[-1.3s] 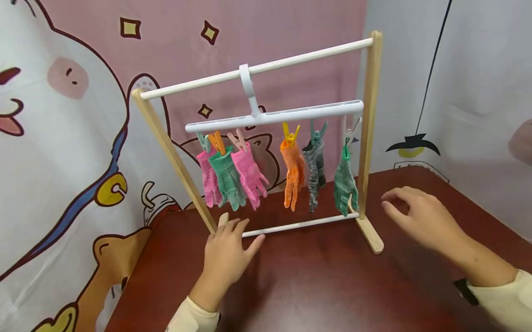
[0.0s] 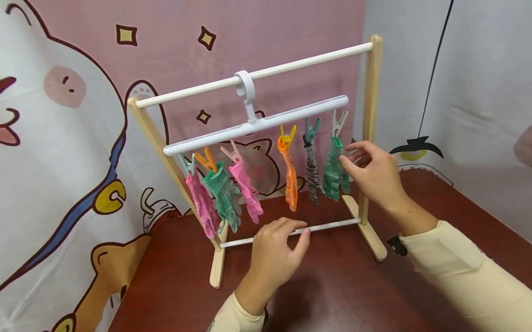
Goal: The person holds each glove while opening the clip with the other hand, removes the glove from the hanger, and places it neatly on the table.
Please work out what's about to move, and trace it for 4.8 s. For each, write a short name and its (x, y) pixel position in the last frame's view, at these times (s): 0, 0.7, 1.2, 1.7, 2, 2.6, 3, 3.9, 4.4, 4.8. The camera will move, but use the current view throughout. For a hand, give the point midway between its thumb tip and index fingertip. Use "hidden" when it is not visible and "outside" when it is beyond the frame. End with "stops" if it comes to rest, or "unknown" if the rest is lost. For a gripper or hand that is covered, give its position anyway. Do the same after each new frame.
green knit glove: (335, 170) (325, 158) (322, 159) (328, 169) (334, 174) (343, 180) (348, 182) (334, 203) (330, 204) (329, 205)
left hand: (313, 228) (310, 226) (305, 224) (306, 224) (306, 224) (308, 224) (316, 220) (339, 206) (333, 205) (331, 209)
right hand: (349, 154) (338, 157) (336, 155) (342, 165) (350, 170) (361, 178) (365, 181) (346, 206) (333, 224) (329, 223)

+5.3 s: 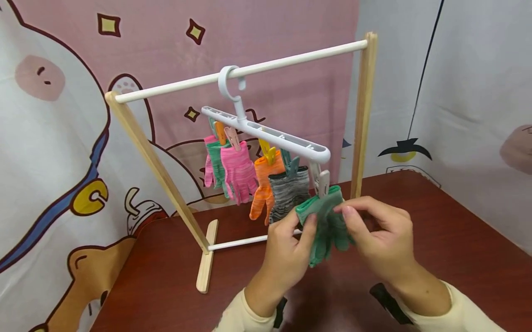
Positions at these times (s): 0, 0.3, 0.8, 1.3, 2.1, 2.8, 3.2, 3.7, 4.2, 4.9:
green knit glove: (326, 224) (331, 228) (326, 228) (329, 229) (324, 231) (324, 232) (325, 235) stops
right hand: (349, 210) (362, 195) (333, 168) (329, 170) (320, 176) (321, 173) stops

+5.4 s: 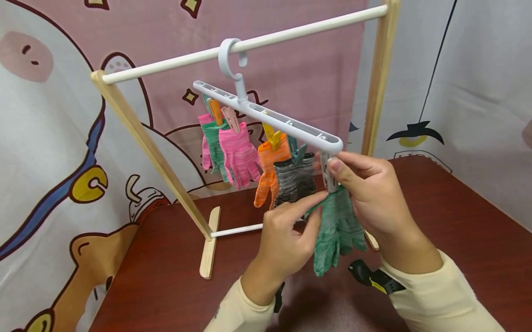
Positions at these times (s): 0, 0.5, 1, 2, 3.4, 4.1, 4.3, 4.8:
green knit glove: (337, 230) (337, 231) (337, 232) (337, 230) (337, 242) (318, 219) (314, 215) (309, 215)
left hand: (330, 201) (331, 203) (333, 203) (331, 204) (339, 212) (316, 190) (314, 189) (312, 195)
right hand: (332, 159) (333, 159) (333, 158) (334, 158) (343, 151) (345, 151) (346, 151) (378, 150)

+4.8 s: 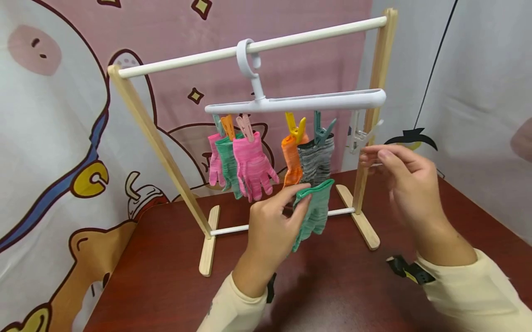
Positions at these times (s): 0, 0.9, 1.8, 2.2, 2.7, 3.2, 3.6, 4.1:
green knit glove: (313, 211) (330, 214) (297, 235) (240, 246) (199, 252) (194, 251) (191, 248) (192, 246)
left hand: (317, 192) (326, 196) (251, 210) (202, 218) (177, 223) (182, 220) (186, 219) (187, 222)
right hand: (379, 151) (370, 171) (368, 176) stops

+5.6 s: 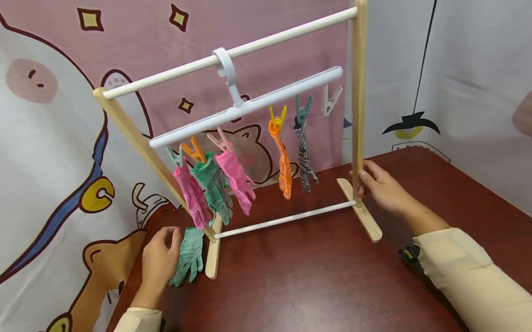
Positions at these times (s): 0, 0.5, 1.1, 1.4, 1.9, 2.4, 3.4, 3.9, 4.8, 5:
pink knit glove: (192, 197) (192, 197) (192, 197) (192, 197) (192, 207) (201, 215) (210, 224) (214, 227) (220, 232) (222, 232)
left hand: (184, 230) (192, 218) (178, 193) (179, 183) (182, 177) (194, 184) (200, 193) (206, 199) (224, 208) (226, 208)
right hand: (362, 169) (363, 169) (362, 169) (362, 169) (362, 169) (362, 169) (361, 169) (361, 169) (362, 166) (369, 160)

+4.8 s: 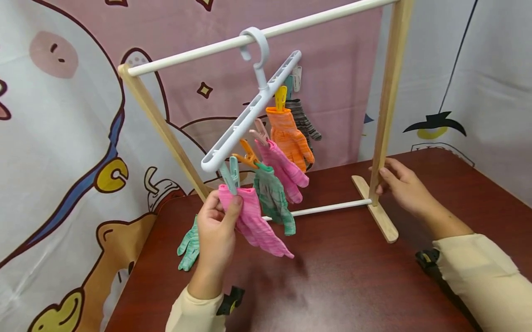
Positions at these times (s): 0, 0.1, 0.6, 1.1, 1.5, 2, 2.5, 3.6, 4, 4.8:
pink knit glove: (252, 221) (253, 221) (257, 225) (263, 227) (267, 230) (270, 234) stops
left hand: (244, 198) (245, 198) (249, 200) (255, 203) (259, 203) (261, 206) (263, 207) (269, 209) stops
right hand: (385, 165) (392, 158) (378, 167) (278, 186) (256, 186) (251, 180) (249, 180) (263, 178) (340, 164) (396, 153)

